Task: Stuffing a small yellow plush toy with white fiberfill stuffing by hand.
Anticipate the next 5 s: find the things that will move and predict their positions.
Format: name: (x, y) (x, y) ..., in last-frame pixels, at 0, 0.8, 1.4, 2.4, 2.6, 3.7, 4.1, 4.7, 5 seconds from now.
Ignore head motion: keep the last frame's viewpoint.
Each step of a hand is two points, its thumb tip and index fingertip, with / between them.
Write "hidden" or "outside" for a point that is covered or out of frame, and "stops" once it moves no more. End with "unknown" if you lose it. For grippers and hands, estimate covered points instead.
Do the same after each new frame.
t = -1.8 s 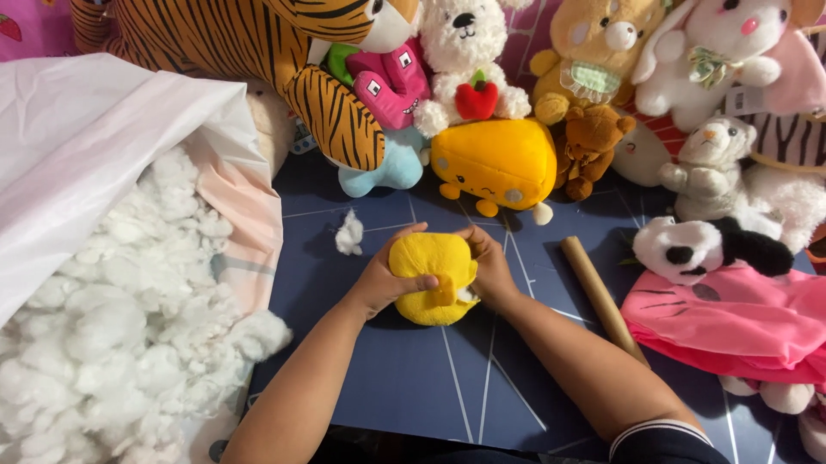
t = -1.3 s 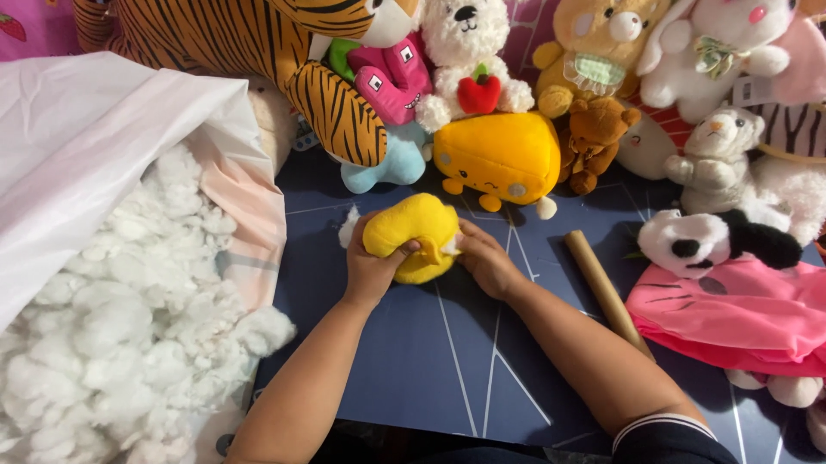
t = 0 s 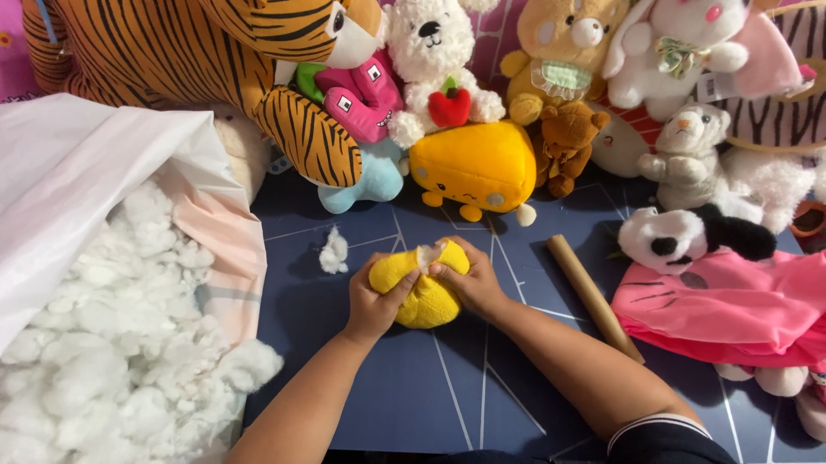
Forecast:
small yellow plush toy: (419, 285) (411, 287) (408, 295) (412, 313) (406, 295) (410, 308) (410, 310) (410, 271) (410, 278)
left hand: (416, 271)/(406, 268) (398, 249)/(393, 250) (396, 248)/(392, 259) (419, 271)/(405, 276) (399, 255)/(388, 264) (412, 261)/(397, 277) (428, 272)/(411, 262) (415, 284)/(373, 219) (416, 266)/(391, 247)
right hand: (426, 264)/(433, 247) (424, 284)/(426, 259) (416, 278)/(419, 269) (394, 328)/(420, 318) (402, 313)/(418, 276) (415, 288)/(423, 302) (406, 321)/(426, 310) (420, 275)/(433, 227) (418, 264)/(420, 241)

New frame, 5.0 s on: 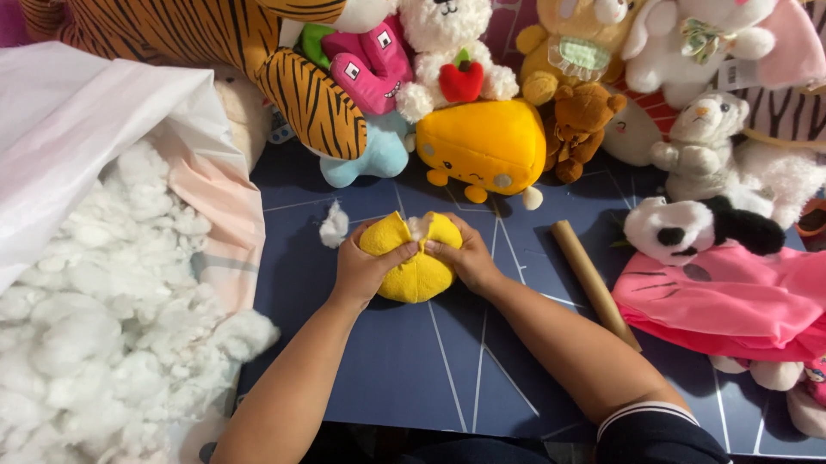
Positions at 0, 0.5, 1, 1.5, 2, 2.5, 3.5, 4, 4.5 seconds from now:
small yellow plush toy: (412, 256) (411, 251) (404, 235) (402, 234) (402, 233) (405, 233) (423, 220) (427, 232) (423, 247)
left hand: (420, 244)/(395, 224) (407, 240)/(389, 214) (393, 229)/(367, 226) (385, 218)/(359, 223) (378, 218)/(360, 205) (380, 220)/(372, 212) (406, 237)/(386, 203) (405, 236)/(394, 225) (406, 254)/(403, 221)
right hand: (420, 243)/(424, 220) (429, 230)/(430, 199) (423, 248)/(432, 187) (410, 276)/(434, 186) (409, 272)/(435, 185) (414, 266)/(438, 186) (443, 230)/(460, 187) (452, 236)/(456, 189) (452, 255)/(444, 194)

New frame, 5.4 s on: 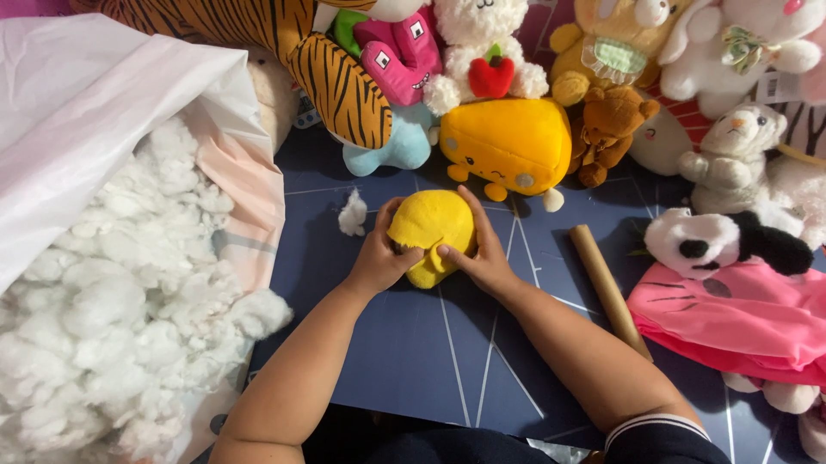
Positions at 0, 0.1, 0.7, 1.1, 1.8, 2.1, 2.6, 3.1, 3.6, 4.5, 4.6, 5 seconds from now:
left hand: (423, 245)/(404, 194) (420, 240)/(405, 194) (414, 235)/(411, 183) (403, 229)/(407, 193) (393, 222)/(402, 198) (391, 223)/(400, 193) (401, 228)/(411, 187) (392, 227)/(404, 194) (413, 250)/(411, 195) (418, 253)/(411, 198) (421, 254)/(417, 201) (422, 242)/(410, 201)
right hand: (441, 246)/(464, 185) (438, 250)/(462, 186) (457, 231)/(475, 182) (443, 243)/(459, 189) (443, 247)/(459, 193) (444, 247)/(461, 192) (448, 245)/(465, 192) (441, 251)/(461, 194) stops

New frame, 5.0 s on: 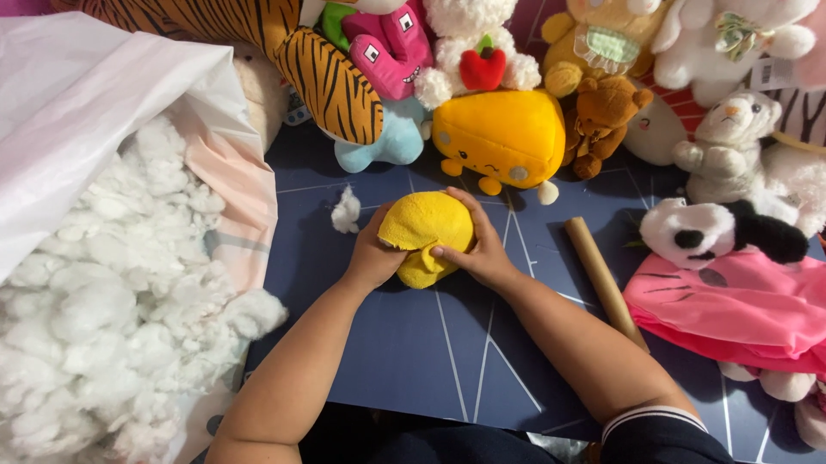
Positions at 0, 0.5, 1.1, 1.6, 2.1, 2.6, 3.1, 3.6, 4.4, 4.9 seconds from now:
small yellow plush toy: (427, 237) (438, 223) (441, 223) (437, 221) (431, 224) (432, 224) (430, 239) (443, 239) (430, 219) (425, 234)
left hand: (417, 239)/(404, 197) (407, 230)/(407, 183) (418, 236)/(409, 192) (402, 218)/(401, 209) (395, 216)/(394, 226) (420, 219)/(408, 213) (424, 223)/(406, 227) (426, 244)/(384, 175) (426, 244)/(401, 187) (422, 239)/(405, 195)
right hand: (433, 252)/(450, 189) (460, 218)/(473, 177) (460, 220)/(479, 175) (446, 228)/(473, 178) (433, 241)/(463, 190) (430, 246)/(474, 176) (439, 252)/(456, 181) (455, 240)/(458, 207) (444, 246)/(456, 186) (453, 244)/(445, 197)

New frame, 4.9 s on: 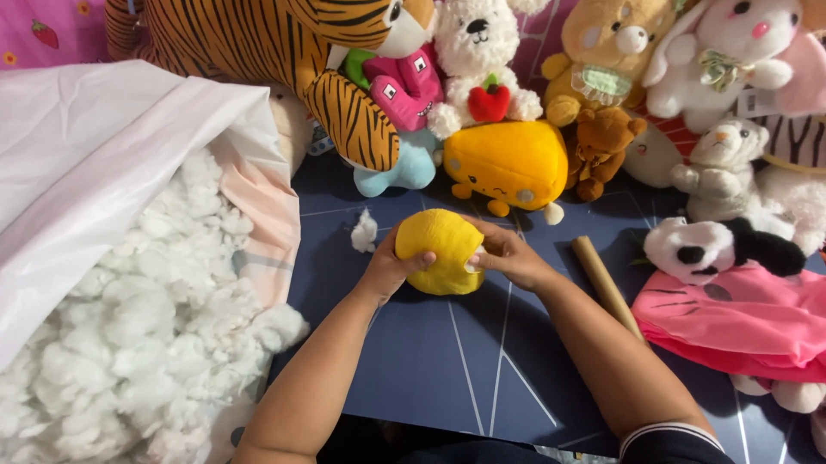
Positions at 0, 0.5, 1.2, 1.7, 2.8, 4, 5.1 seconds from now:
left hand: (436, 256)/(419, 216) (437, 251)/(411, 214) (447, 270)/(424, 215) (442, 257)/(414, 210) (456, 278)/(432, 220) (448, 275)/(428, 212) (442, 263)/(414, 206)
right hand: (466, 260)/(457, 217) (463, 259)/(454, 219) (463, 284)/(453, 230) (464, 270)/(458, 216) (459, 266)/(463, 231) (465, 281)/(449, 227) (469, 241)/(455, 215)

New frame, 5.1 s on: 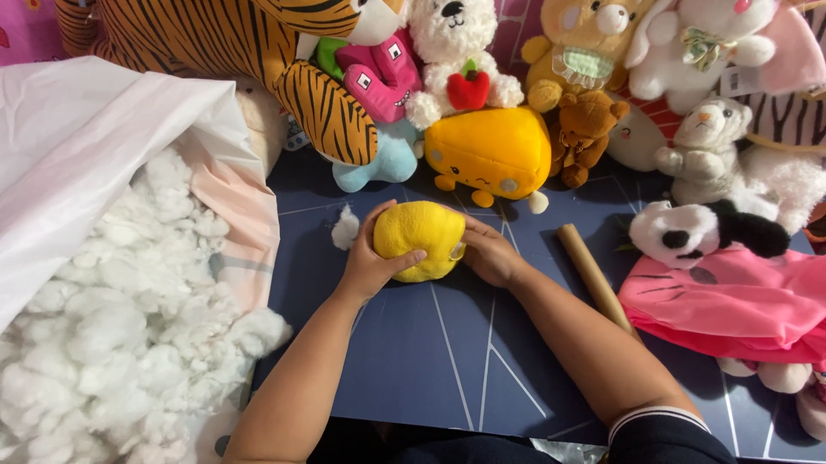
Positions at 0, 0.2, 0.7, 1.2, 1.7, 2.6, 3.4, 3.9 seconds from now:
small yellow plush toy: (419, 240) (429, 252) (428, 251) (426, 250) (415, 238) (430, 253) (432, 248) (431, 239)
left hand: (423, 259)/(392, 201) (432, 275)/(407, 206) (431, 271)/(405, 207) (431, 267)/(401, 207) (420, 247)/(384, 203) (438, 254)/(408, 245) (443, 266)/(408, 210) (440, 269)/(406, 209)
right hand: (452, 234)/(436, 208) (444, 246)/(442, 219) (443, 263)/(437, 214) (447, 265)/(430, 230) (453, 235)/(445, 197) (459, 232)/(456, 204) (465, 225)/(466, 196) (463, 239)/(467, 204)

